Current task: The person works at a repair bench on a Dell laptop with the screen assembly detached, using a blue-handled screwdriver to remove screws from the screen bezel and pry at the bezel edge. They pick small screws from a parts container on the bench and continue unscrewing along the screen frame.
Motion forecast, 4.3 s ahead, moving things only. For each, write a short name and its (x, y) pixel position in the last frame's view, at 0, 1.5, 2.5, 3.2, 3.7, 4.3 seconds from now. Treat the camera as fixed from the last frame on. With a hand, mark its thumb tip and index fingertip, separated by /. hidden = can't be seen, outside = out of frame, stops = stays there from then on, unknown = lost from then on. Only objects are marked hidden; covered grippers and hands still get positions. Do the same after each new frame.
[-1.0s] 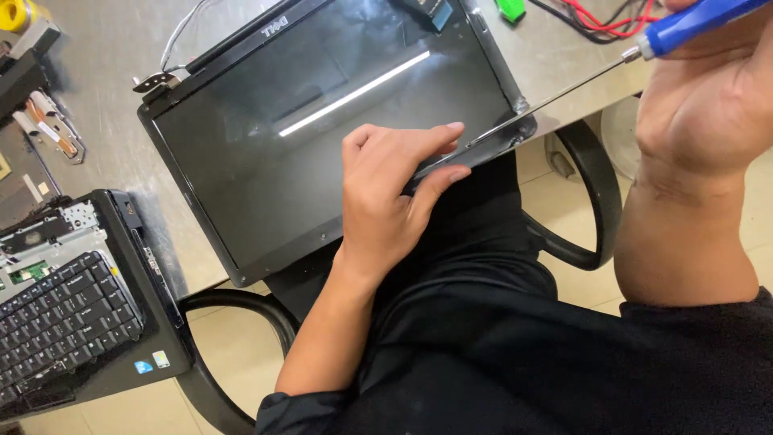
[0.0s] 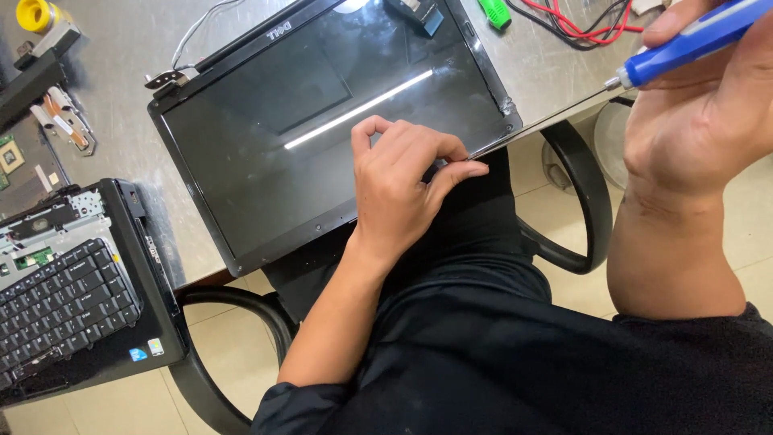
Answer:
blue-handled screwdriver: (655, 64) (689, 82) (624, 61) (595, 58) (621, 69) (627, 72)
left hand: (486, 157)/(454, 164) (533, 121)/(518, 130) (513, 147)/(496, 122) (502, 145)/(496, 122) (500, 130)/(500, 116) (496, 128)/(489, 129)
right hand: (771, 18)/outside outside/(754, 27) (626, 68)/outside (620, 67)/outside (671, 54)/(676, 13) (689, 71)/(664, 21)

